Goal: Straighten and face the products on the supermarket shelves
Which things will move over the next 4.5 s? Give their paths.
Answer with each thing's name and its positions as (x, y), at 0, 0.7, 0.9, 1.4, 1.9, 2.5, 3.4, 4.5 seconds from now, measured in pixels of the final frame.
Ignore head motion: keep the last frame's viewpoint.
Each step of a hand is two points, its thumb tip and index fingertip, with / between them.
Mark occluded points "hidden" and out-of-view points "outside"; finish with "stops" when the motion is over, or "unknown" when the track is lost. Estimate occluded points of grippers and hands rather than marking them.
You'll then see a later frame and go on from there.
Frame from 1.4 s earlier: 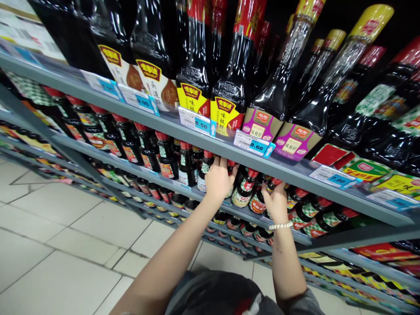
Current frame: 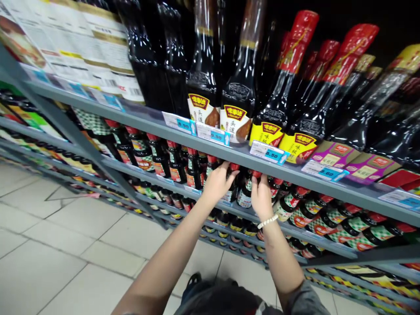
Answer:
left hand: (237, 171)/(232, 165) (236, 171)/(234, 164) (235, 172)/(233, 164) (232, 172)/(232, 163) (238, 173)/(238, 163) (235, 173)/(235, 163) (234, 173)/(240, 161) (212, 160)/(208, 154)
right hand: (255, 179)/(256, 170) (247, 175)/(254, 172) (246, 173)/(260, 173) (242, 175)/(256, 175) (246, 178)/(257, 173) (246, 179)/(257, 173) (249, 181)/(264, 176) (248, 180)/(267, 176)

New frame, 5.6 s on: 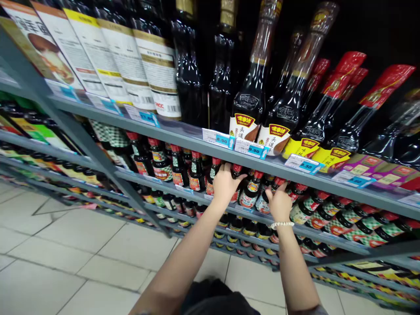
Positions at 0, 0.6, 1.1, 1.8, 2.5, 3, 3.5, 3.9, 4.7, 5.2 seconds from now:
red-capped soy sauce bottle with red label: (213, 178) (213, 178) (213, 178) (214, 179) (215, 181) (208, 178) (201, 175) stops
left hand: (244, 174)/(231, 165) (242, 179)/(234, 173) (232, 185)/(229, 172) (219, 166)/(218, 163) (223, 164)/(212, 164) unknown

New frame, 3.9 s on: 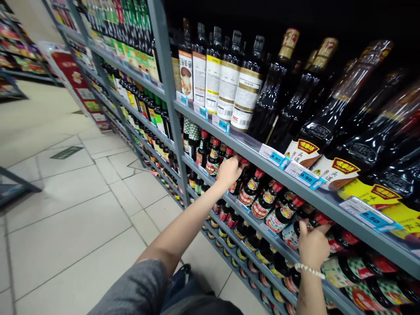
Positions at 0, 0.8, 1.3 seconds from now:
left hand: (245, 163)/(239, 161) (247, 170)/(241, 157) (247, 172)/(240, 163)

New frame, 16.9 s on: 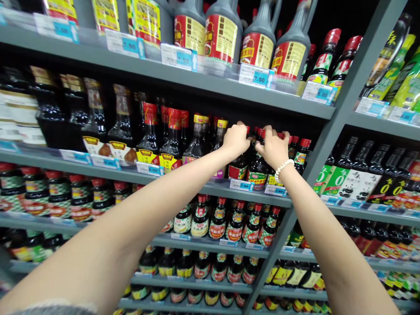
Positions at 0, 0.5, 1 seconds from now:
left hand: (250, 138)/(242, 130) (251, 137)/(243, 125) (251, 138)/(253, 130)

